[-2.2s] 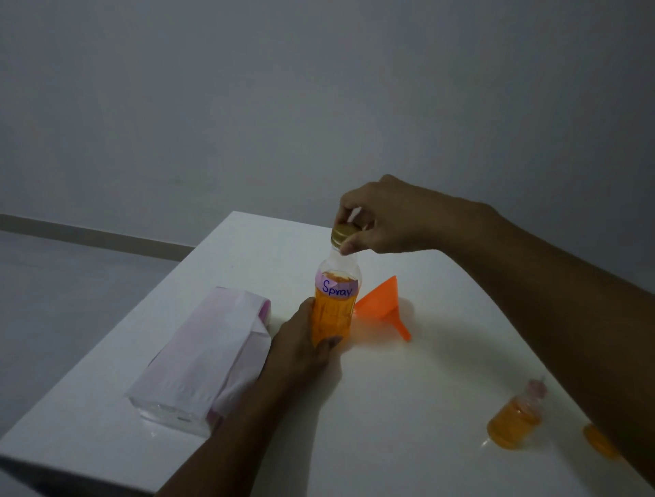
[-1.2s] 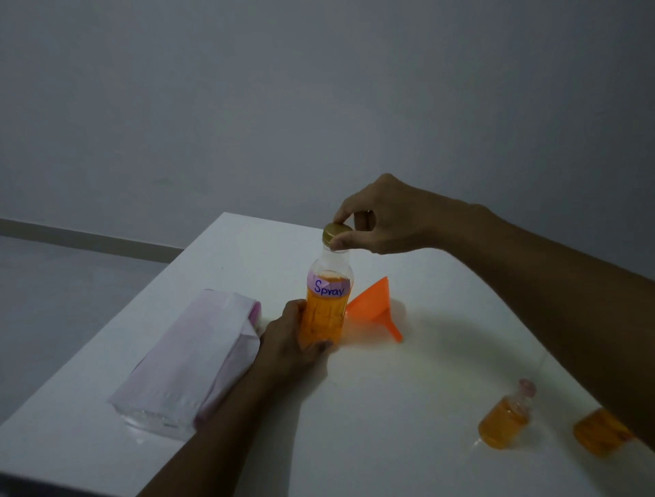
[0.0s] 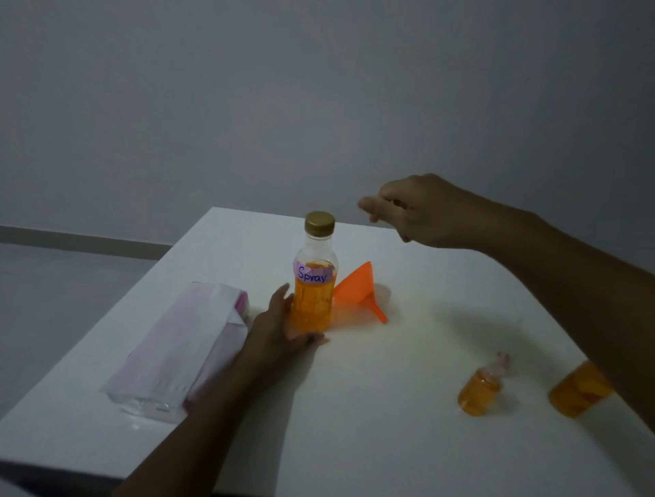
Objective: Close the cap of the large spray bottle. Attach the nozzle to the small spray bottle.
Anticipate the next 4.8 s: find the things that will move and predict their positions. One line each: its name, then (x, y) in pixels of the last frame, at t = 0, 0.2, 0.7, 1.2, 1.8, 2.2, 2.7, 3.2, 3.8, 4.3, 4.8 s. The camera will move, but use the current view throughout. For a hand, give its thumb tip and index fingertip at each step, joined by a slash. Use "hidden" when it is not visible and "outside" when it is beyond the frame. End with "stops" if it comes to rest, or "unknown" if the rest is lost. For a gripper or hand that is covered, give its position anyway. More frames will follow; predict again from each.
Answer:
small bottle of orange liquid: (479, 391) (479, 391) (479, 391) (481, 374) (416, 350) (434, 369) (444, 375) (442, 379) (442, 378) (448, 379) (439, 377)
pink spray nozzle with tube: (501, 362) (501, 362) (501, 362) (510, 354) (513, 349) (474, 361) (496, 368) (497, 371) (499, 369) (505, 372) (468, 355)
clear nozzle cap: hidden hidden hidden hidden hidden hidden hidden (511, 368) hidden hidden (475, 345)
left hand: (331, 336)/(298, 292) (322, 341)/(287, 307) (476, 415)/(455, 368) (509, 387)/(497, 356) (448, 363)/(426, 330) (465, 388)/(449, 347) (472, 393)/(459, 355) (472, 398)/(461, 360) (467, 394)/(461, 357) (471, 396)/(469, 360) (470, 389)/(454, 358)
right hand: (360, 199)/(379, 223) (454, 248)/(445, 258) (520, 393)/(513, 385) (503, 350)/(515, 353) (514, 358)/(513, 334) (481, 369)/(472, 347) (487, 361)/(504, 373) (486, 383)/(490, 352) (485, 374)/(495, 365) (479, 359)/(510, 398) (497, 344)/(498, 374)

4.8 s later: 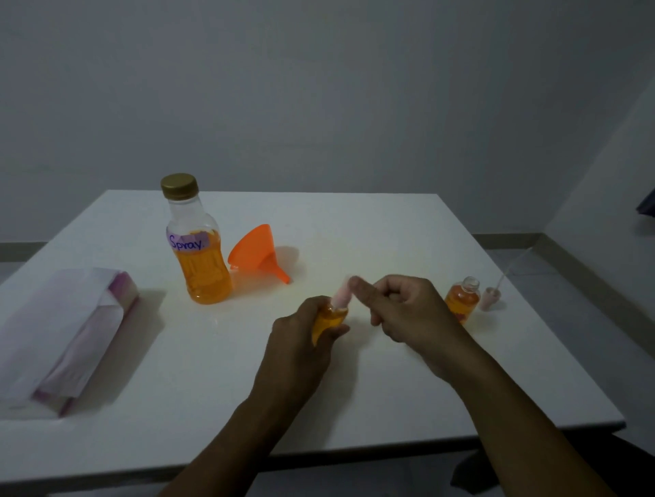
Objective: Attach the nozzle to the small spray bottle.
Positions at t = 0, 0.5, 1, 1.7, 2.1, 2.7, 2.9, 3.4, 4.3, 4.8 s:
small bottle of orange liquid: (327, 323) (299, 318) stops
medium bottle of orange liquid: (462, 301) (462, 301) (462, 301) (433, 318) (347, 346) (334, 351) (341, 352) (349, 352) (356, 353) (355, 354)
pink spray nozzle with tube: (342, 296) (298, 293) stops
pale pink spray nozzle with long tube: (489, 297) (489, 297) (489, 297) (486, 287) (440, 293) (440, 286) (417, 295) (392, 328) stops
clear nozzle cap: (348, 286) (298, 283) stops
left hand: (347, 327)/(335, 302) (325, 328)/(289, 285) (420, 325)/(410, 287) (437, 336)/(424, 303) (361, 363)/(349, 320) (356, 369)/(344, 325) (364, 369)/(348, 323) (371, 370)/(358, 327) (376, 370)/(362, 327) (376, 370)/(364, 327)
right hand: (353, 279)/(365, 309) (377, 337)/(391, 342) (483, 352)/(490, 350) (475, 285)/(480, 281) (427, 307)/(430, 283) (432, 295)/(428, 274) (404, 311)/(397, 287) (373, 328)/(375, 291) (391, 349)/(390, 308) (388, 343)/(391, 325)

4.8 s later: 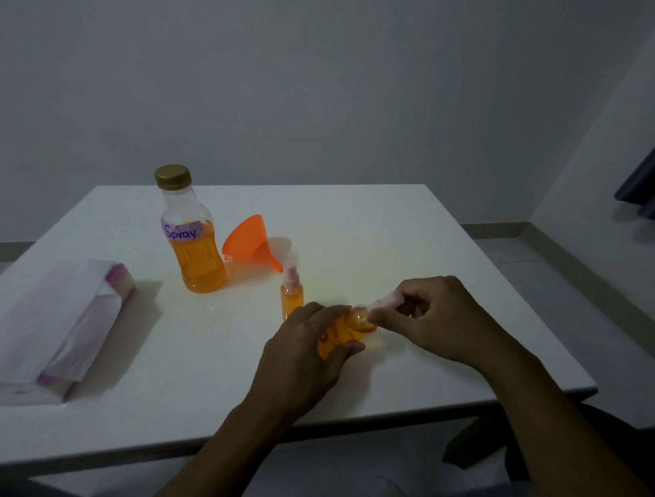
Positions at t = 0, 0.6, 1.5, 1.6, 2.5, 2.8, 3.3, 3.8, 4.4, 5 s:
medium bottle of orange liquid: (345, 330) (343, 327) (352, 324) (356, 323) (351, 325) (352, 324) (347, 321) (340, 319) (312, 312) (176, 293)
pale pink spray nozzle with long tube: (384, 304) (381, 304) (379, 289) (378, 292) (355, 292) (357, 293) (352, 291) (355, 294) (334, 284) (169, 261)
clear nozzle cap: (397, 297) (395, 297) (390, 281) (389, 283) (445, 254) (433, 260) (428, 262) (374, 275) (345, 271) (166, 248)
left hand: (365, 345)/(353, 307) (364, 344)/(353, 305) (367, 341)/(355, 298) (371, 343)/(361, 299) (372, 315)/(365, 269) (375, 309)/(367, 271) (376, 312)/(357, 268) (366, 331)/(351, 302) (342, 319)/(328, 289) (197, 276)/(164, 253)
right hand: (375, 318)/(378, 303) (375, 320)/(371, 292) (370, 295)/(373, 298) (372, 289)/(373, 295) (433, 255)/(432, 262) (418, 263)/(419, 260) (413, 267)/(411, 259) (375, 283)/(374, 261) (359, 279)/(348, 251) (277, 282)/(292, 257)

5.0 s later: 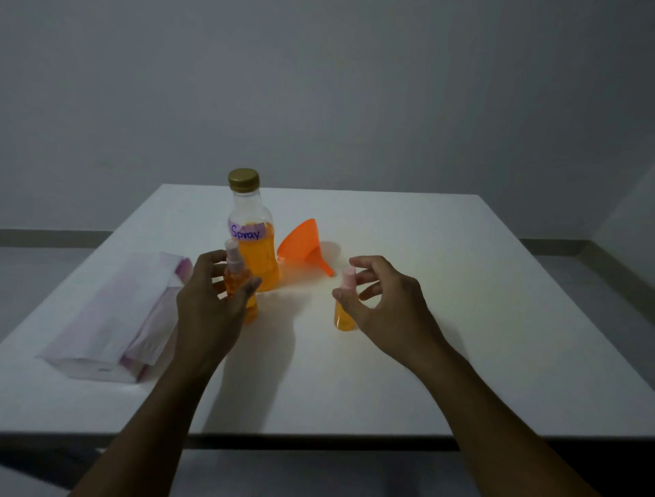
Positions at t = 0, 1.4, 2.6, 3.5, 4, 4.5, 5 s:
small bottle of orange liquid: (346, 310) (370, 322) (377, 317) (370, 315) (370, 309) (377, 315) (332, 316)
pink spray nozzle with tube: (349, 280) (382, 290) (385, 287) (376, 285) (377, 279) (403, 290) (357, 289)
clear nozzle cap: (349, 271) (441, 244) (461, 258) (480, 258) (472, 261) (413, 278) (366, 278)
left hand: (260, 275)/(230, 252) (389, 327)/(383, 293) (405, 312)/(400, 265) (388, 296)/(383, 268) (391, 294)/(376, 259) (404, 325)/(399, 293) (357, 319)/(351, 283)
right hand: (336, 287)/(351, 263) (444, 247)/(434, 241) (454, 263)/(451, 255) (474, 263)/(470, 256) (465, 269)/(464, 257) (416, 283)/(414, 262) (387, 289)/(386, 250)

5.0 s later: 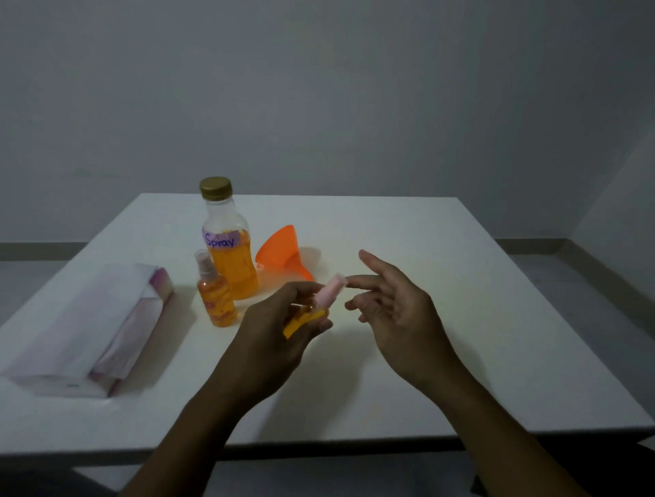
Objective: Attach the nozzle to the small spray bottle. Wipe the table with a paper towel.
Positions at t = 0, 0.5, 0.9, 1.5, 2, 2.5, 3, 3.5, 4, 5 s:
small bottle of orange liquid: (304, 322) (203, 347) (200, 335) stops
pink spray nozzle with tube: (327, 294) (193, 321) (189, 309) stops
clear nozzle cap: (337, 283) (189, 308) (184, 299) stops
white paper towel: (89, 320) (89, 320) (89, 320) (97, 317) (95, 333) (299, 400) (366, 342) (372, 342) (457, 316) (478, 305)
left hand: (328, 324)/(323, 289) (212, 333)/(195, 312) (172, 334)/(149, 304) (66, 354)/(79, 363) (53, 369)/(70, 339) (282, 346)/(302, 342) (333, 301)/(338, 278) (302, 335)/(300, 306) stops
right hand: (359, 293)/(357, 255) (302, 387)/(291, 353) (300, 391)/(287, 355) (300, 391)/(288, 355) (294, 391)/(284, 358) (315, 385)/(312, 362) (378, 325)/(389, 303) (332, 340)/(328, 307) (486, 334)/(445, 286) (463, 304)/(440, 265)

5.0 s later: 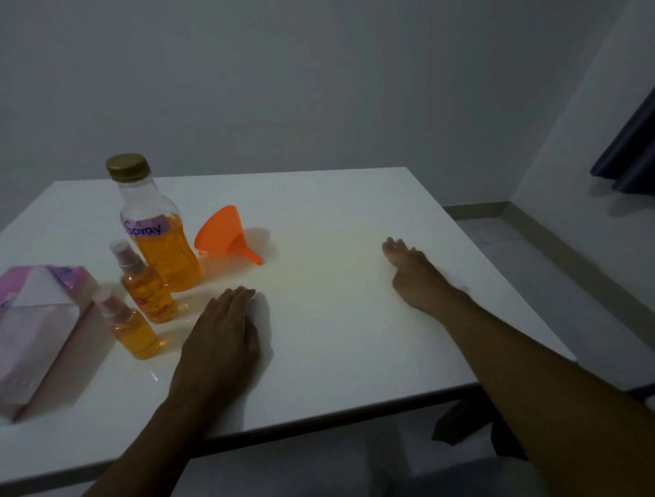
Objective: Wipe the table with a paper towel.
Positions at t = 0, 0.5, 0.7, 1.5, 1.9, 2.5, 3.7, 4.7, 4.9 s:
white paper towel: (428, 272) (351, 306) (326, 305) (440, 229) (321, 286) (433, 280) (347, 328) (327, 308) (339, 338)
right hand: (414, 272)/(390, 236) (334, 324)/(310, 281) (330, 325)/(309, 290) (421, 244)/(419, 219) (302, 306)/(288, 277) (412, 291)/(405, 260) (352, 343)/(330, 319) (313, 335)/(291, 304) (353, 369)/(317, 337)

